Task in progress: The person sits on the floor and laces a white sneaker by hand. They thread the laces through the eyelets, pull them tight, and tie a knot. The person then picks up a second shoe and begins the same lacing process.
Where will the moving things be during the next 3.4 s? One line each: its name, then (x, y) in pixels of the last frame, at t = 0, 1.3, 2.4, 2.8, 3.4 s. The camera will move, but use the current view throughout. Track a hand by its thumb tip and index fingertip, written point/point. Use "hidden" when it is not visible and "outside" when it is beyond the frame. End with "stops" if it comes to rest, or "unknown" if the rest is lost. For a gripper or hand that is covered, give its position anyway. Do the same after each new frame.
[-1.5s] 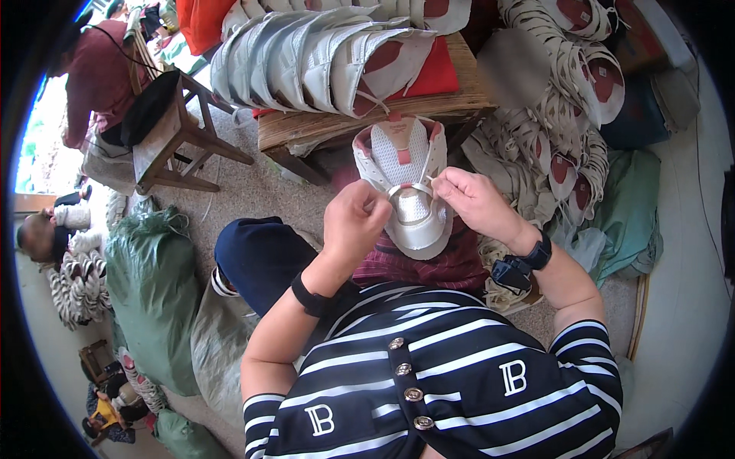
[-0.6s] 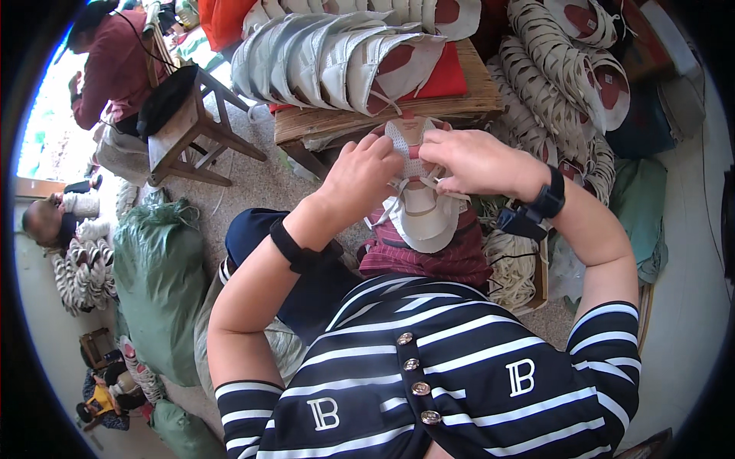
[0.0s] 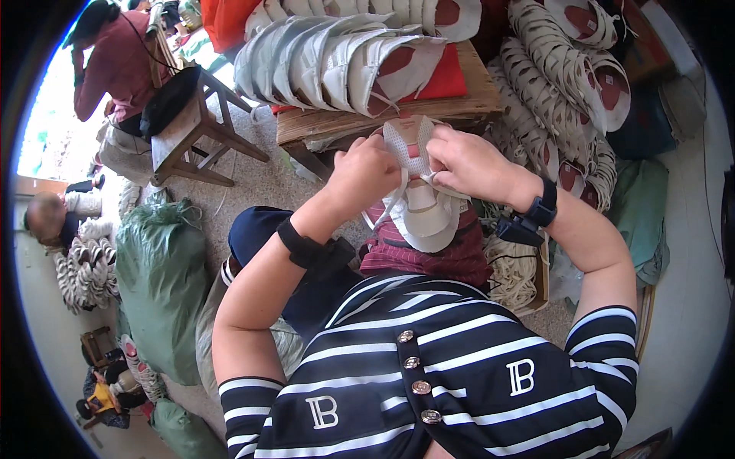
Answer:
white shoelace: (416, 180) (428, 179) (450, 157) (423, 149) (414, 185)
left hand: (399, 178)/(395, 176) (424, 158)/(425, 160) (422, 177)/(448, 171) (362, 141)/(386, 168) (389, 208)/(387, 211)
right hand: (437, 175)/(443, 163) (433, 158)/(432, 162) (630, 42)/outside (492, 76)/(479, 65) (444, 203)/(450, 194)

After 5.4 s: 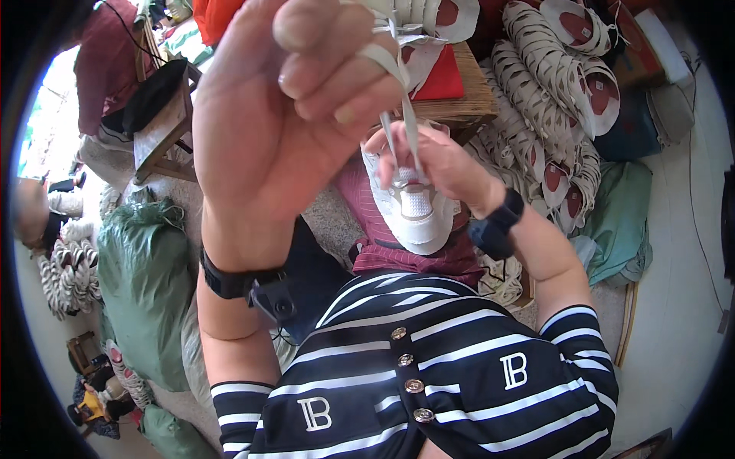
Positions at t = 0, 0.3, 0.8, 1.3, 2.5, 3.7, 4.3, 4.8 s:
white shoelace: (407, 149) (412, 172) (410, 179) (409, 181) (412, 182) (421, 185) (435, 174) (415, 166)
left hand: outside/(298, 17) (164, 126)/(186, 122) (157, 201)/(155, 199) (318, 163)/(332, 161) (381, 186)/(380, 173) (419, 98)/(415, 102) (417, 161)/(427, 158) (182, 139)/(181, 146)
right hand: (396, 136)/(382, 140) (496, 106)/(482, 98) (596, 185)/(596, 186) (478, 158)/(471, 145) (442, 180)/(439, 163) (435, 130)/(423, 138) (438, 90)/(418, 97) (629, 115)/(628, 105)

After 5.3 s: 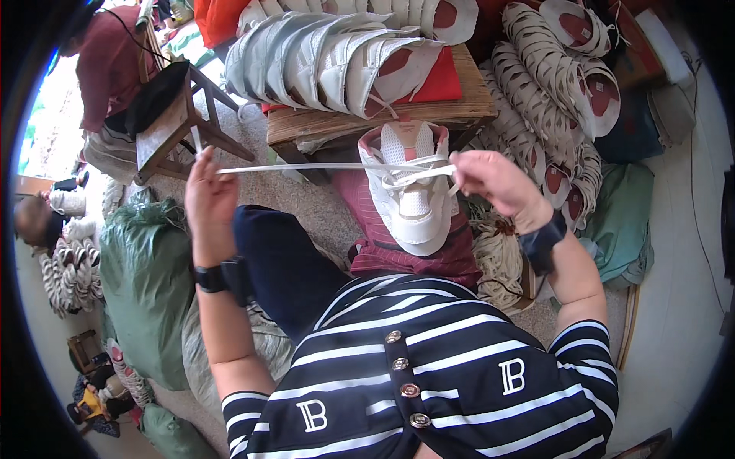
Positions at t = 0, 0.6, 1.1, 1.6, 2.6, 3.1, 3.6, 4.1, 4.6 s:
left hand: (201, 153)/(210, 149) (162, 161)/(166, 157) (250, 156)/(253, 152) (395, 191)/(388, 178) (237, 163)/(247, 154) (361, 168)/(373, 176) (372, 180)/(376, 194) (371, 177)/(374, 161) (378, 173)/(373, 168)
right hand: (447, 168)/(452, 186) (623, 135)/(619, 124) (557, 138)/(550, 127) (463, 141)/(457, 125) (520, 143)/(513, 137) (437, 170)/(439, 178) (438, 165)/(443, 162) (450, 165)/(441, 148) (430, 162)/(442, 155)

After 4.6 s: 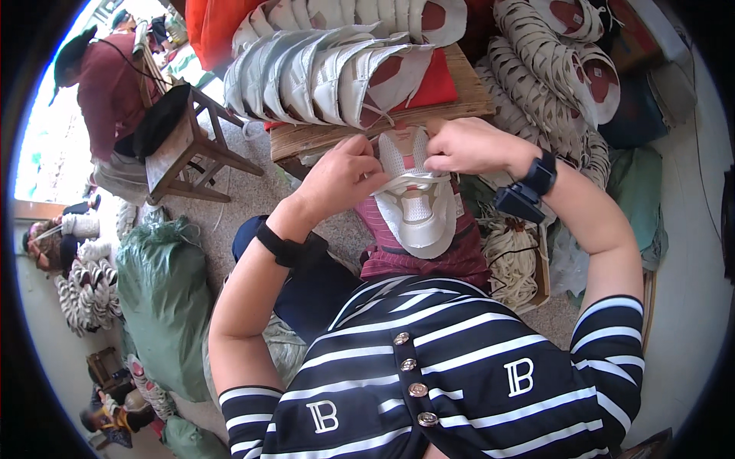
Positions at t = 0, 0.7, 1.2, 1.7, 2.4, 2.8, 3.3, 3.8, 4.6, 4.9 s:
left hand: (381, 180)/(376, 176) (363, 140)/(374, 153) (396, 168)/(409, 168) (394, 171)/(386, 162) (374, 187)/(385, 165) (388, 175)/(386, 173) (396, 172)/(392, 154) (390, 173)/(386, 158) (258, 167)/(252, 173) (325, 190)/(322, 177)
right hand: (431, 166)/(443, 158) (416, 158)/(421, 153) (423, 156)/(424, 150) (409, 156)/(410, 141) (342, 286)/(336, 285) (367, 303)/(368, 302) (418, 164)/(422, 154) (436, 143)/(441, 144) (489, 151)/(488, 147) (470, 140)/(473, 131)

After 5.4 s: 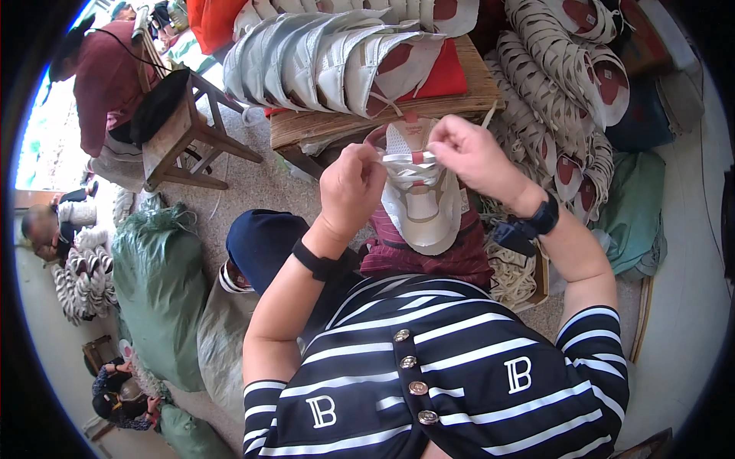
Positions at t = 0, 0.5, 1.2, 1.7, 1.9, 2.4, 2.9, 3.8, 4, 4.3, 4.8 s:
left hand: (380, 165)/(371, 156) (372, 175)/(361, 161) (355, 160)/(354, 148) (354, 155)/(353, 144) (366, 167)/(362, 159) (342, 147)/(341, 173) (283, 157)/(291, 156) (283, 174)/(280, 158) (323, 155)/(332, 141) (352, 152)/(371, 155) (374, 172)/(387, 186)
right hand: (435, 145)/(438, 142) (479, 127)/(479, 110) (450, 168)/(443, 161) (438, 153)/(435, 142) (435, 152)/(435, 147) (455, 145)/(458, 159) (463, 156)/(460, 163) (524, 148)/(519, 136) (469, 147)/(463, 143) (456, 156)/(454, 156) (447, 156)/(449, 148)

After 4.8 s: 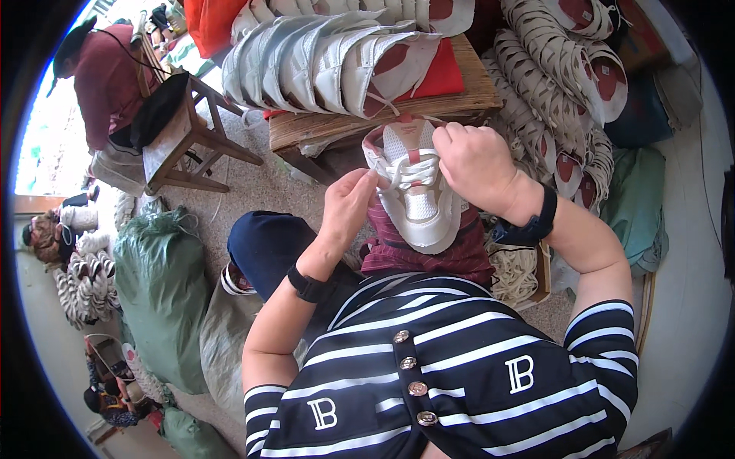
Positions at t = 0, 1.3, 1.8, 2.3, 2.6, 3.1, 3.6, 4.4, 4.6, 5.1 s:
left hand: (373, 172)/(386, 186) (377, 163)/(375, 153) (383, 154)/(382, 155) (390, 86)/(393, 86) (388, 123)/(397, 118) (300, 137)/(314, 133) (351, 148)/(363, 153) (367, 161)/(367, 152) (362, 159)/(369, 143) (367, 155)/(366, 150)
right hand: (445, 155)/(447, 146) (449, 152)/(445, 139) (427, 143)/(438, 138) (410, 119)/(409, 130) (406, 103)/(400, 108) (487, 91)/(476, 76) (457, 143)/(458, 144) (450, 144)/(449, 135) stops

